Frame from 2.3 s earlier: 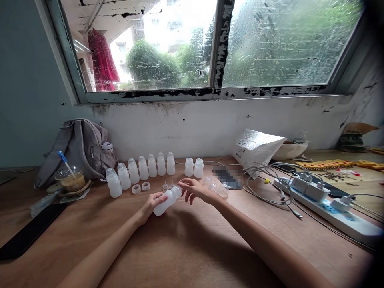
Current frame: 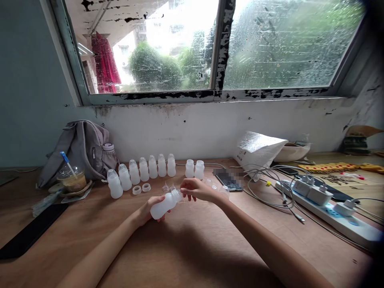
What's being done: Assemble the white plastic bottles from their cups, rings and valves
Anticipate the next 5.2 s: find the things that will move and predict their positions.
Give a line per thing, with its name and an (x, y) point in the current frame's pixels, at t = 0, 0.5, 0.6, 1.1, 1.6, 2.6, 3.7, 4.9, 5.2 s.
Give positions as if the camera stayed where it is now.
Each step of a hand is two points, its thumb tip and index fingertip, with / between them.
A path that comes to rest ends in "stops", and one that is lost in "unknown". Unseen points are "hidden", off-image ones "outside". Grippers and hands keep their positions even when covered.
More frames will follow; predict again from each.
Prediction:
white plastic bottle: (163, 207) (163, 207) (165, 208) (165, 206) (167, 200) (169, 203) (171, 207) (171, 211) (172, 204)
white screw ring with clear valve: (176, 195) (177, 198) (178, 198) (177, 196) (178, 194) (180, 199) (183, 203) (183, 206) (182, 196)
clear plastic cap: (214, 188) (214, 188) (214, 188) (214, 188) (214, 188) (213, 192) (193, 200) (190, 205) (186, 193)
left hand: (165, 195)/(172, 203) (166, 197)/(173, 205) (167, 197)/(173, 205) (171, 204)/(171, 201) (172, 207)/(169, 194) (171, 208)/(170, 195) (174, 207)/(173, 201) (175, 213)/(173, 205) (176, 206)/(175, 199)
right hand: (181, 191)/(183, 193) (178, 199)/(178, 199) (178, 194)/(181, 201) (176, 202)/(173, 194) (174, 195)/(176, 195) (209, 188)/(213, 189) (195, 202)/(194, 195) (192, 208)/(188, 199) (189, 194)/(185, 188)

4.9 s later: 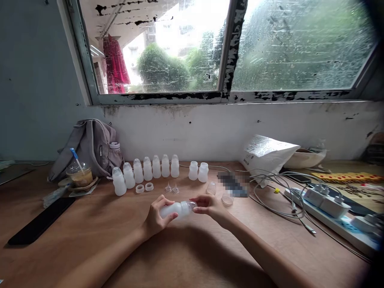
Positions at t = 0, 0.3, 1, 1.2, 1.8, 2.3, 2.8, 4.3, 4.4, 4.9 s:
white plastic bottle: (172, 211) (174, 205) (184, 168) stops
white screw ring with clear valve: (185, 208) (184, 198) (185, 160) stops
clear plastic cap: (191, 207) (188, 195) (185, 156) stops
white screw ring: (149, 186) (149, 186) (149, 186) (149, 186) (149, 186) (158, 196) (162, 195) (168, 205) (168, 205) (175, 203)
clear silicone valve: (176, 189) (176, 189) (176, 189) (176, 189) (176, 189) (175, 188) (170, 205) (172, 203) stops
left hand: (177, 214)/(174, 205) (178, 207)/(177, 200) (166, 205)/(166, 195) (161, 200)/(162, 192) (153, 195)/(151, 186) (159, 200)/(158, 198) (164, 199)/(162, 190) (167, 199)/(169, 201) (168, 198)/(169, 201) (170, 201)/(174, 197)
right hand: (193, 211)/(190, 201) (191, 196)/(187, 189) (185, 159)/(183, 154) (185, 160)/(183, 156) (182, 160)/(181, 155) (175, 179)/(176, 179) (172, 204)/(170, 201) (179, 208)/(171, 200) (175, 208)/(171, 202) (178, 199)/(179, 200)

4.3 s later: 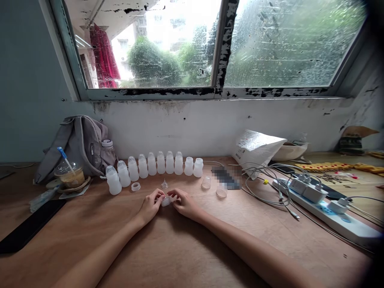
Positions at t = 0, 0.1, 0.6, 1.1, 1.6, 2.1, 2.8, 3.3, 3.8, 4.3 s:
white screw ring: (165, 201) (166, 201) (172, 199) stops
white plastic bottle: (189, 166) (189, 166) (189, 166) (189, 166) (189, 166) (189, 166) (188, 166) (190, 184) (188, 193) (184, 202)
left hand: (164, 195)/(166, 197) (165, 194)/(166, 197) (167, 197)/(171, 193) (166, 206)/(172, 194) (169, 199)/(172, 194) (171, 199)/(171, 194) (170, 198)/(168, 194) (169, 197)/(168, 195) (166, 194)/(167, 197) (166, 193)/(166, 199)
right hand: (176, 203)/(168, 196) (172, 203)/(168, 198) (175, 195)/(176, 195) (174, 196)/(176, 194) (173, 196)/(175, 194) (170, 199)/(171, 196) (190, 166)/(190, 159) (190, 176)/(192, 170) (186, 198)/(188, 185) (184, 209)/(178, 192)

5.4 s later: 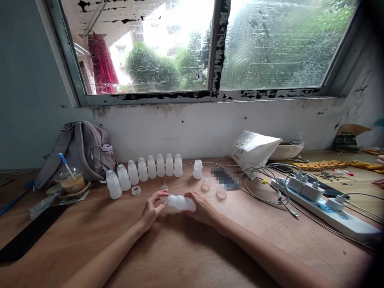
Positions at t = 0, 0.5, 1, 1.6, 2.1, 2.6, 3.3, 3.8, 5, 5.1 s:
clear silicone valve: (167, 199) (167, 201) (168, 201) (168, 201) (167, 203) (167, 203) (166, 204) (165, 206) (170, 188) (172, 188)
white plastic bottle: (184, 203) (184, 204) (185, 204) (185, 204) (184, 206) (185, 206) (184, 208) (184, 209) (175, 215) (173, 215)
left hand: (167, 201)/(169, 196) (167, 201)/(167, 196) (169, 200)/(168, 194) (168, 201)/(167, 196) (168, 200)/(168, 199) (170, 202)/(170, 201) (173, 209)/(172, 200) (174, 208)/(174, 202) (169, 200)/(176, 199) (169, 200)/(175, 200)
right hand: (185, 212)/(184, 198) (185, 213)/(184, 198) (186, 213)/(184, 199) (185, 213)/(184, 199) (185, 214)/(184, 201) (184, 214)/(184, 200) (182, 217)/(182, 203) (182, 218)/(179, 201) (181, 205)/(178, 206) (182, 203)/(180, 204)

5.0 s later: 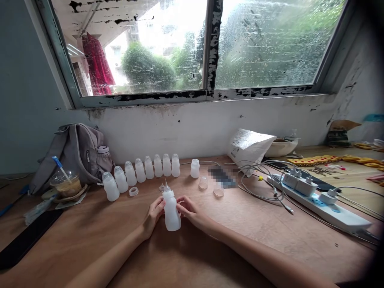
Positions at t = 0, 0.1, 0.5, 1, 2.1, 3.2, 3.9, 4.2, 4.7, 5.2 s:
white screw ring: (168, 195) (168, 195) (169, 194) (173, 196) (182, 201) (184, 208) (182, 206) (176, 195) (168, 190) (177, 170)
clear silicone valve: (166, 188) (168, 188) (172, 188) (176, 191) (185, 197) (188, 206) (185, 203) (179, 191) (168, 185) (177, 165)
white plastic bottle: (172, 214) (170, 215) (164, 211) (165, 212) (170, 216) (171, 220) (172, 218) (170, 211) (166, 203) (177, 180)
clear plastic cap: (203, 183) (203, 183) (203, 183) (203, 186) (185, 197) (188, 206) (185, 203) (179, 191) (168, 185) (177, 165)
left hand: (166, 200)/(173, 199) (166, 200)/(172, 200) (163, 196)/(170, 198) (165, 197)/(170, 197) (172, 205)/(177, 204) (176, 211)/(179, 208) (176, 208)/(178, 205) (169, 202)/(174, 200) (170, 210)/(166, 202) (167, 210)/(162, 195)
right hand: (178, 205)/(175, 206) (179, 203)/(177, 204) (207, 179)/(201, 172) (202, 182)/(200, 178) (187, 188)/(196, 197) (187, 193)/(188, 208) (183, 193)/(184, 203) (180, 199)/(180, 193) (168, 193)/(168, 184) (175, 174)/(176, 164)

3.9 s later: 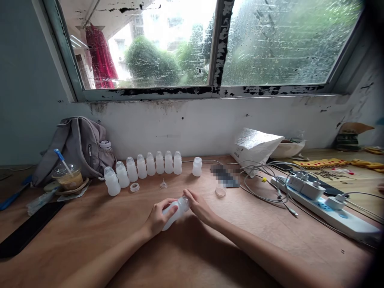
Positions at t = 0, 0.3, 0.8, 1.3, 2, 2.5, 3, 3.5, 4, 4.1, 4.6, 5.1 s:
white screw ring: (183, 204) (178, 193) (170, 187) (179, 167) (187, 156) stops
clear silicone valve: (187, 201) (181, 189) (170, 182) (180, 162) (188, 152) stops
white plastic bottle: (172, 215) (171, 208) (167, 200) (179, 177) (186, 166) stops
clear plastic cap: (187, 201) (181, 189) (170, 182) (179, 162) (188, 152) stops
white screw ring: (134, 187) (134, 187) (134, 187) (134, 187) (145, 189) (152, 191) (163, 175) (168, 180) stops
clear silicone valve: (164, 185) (164, 185) (164, 185) (164, 185) (164, 185) (163, 185) (170, 182) (173, 181) (173, 183) (173, 182) (172, 182) (170, 180)
left hand: (177, 206)/(179, 203) (171, 200)/(175, 197) (171, 208)/(167, 199) (168, 207)/(163, 192) (148, 191)/(148, 184) (154, 193)/(153, 185) (166, 172)/(164, 170) (172, 182)/(169, 175) (172, 184)/(168, 179) (172, 184)/(168, 179) (172, 183)/(168, 177) (166, 174)/(168, 176)
right hand: (185, 191)/(186, 201) (181, 197)/(181, 191) (169, 191)/(170, 182) (178, 171)/(178, 161) (187, 158)/(188, 150) (164, 187)/(165, 184) (173, 182)/(171, 178) (177, 181)/(173, 178) (177, 181)/(172, 179) (177, 181)/(172, 178) (177, 181)/(172, 179) (174, 181)/(170, 175)

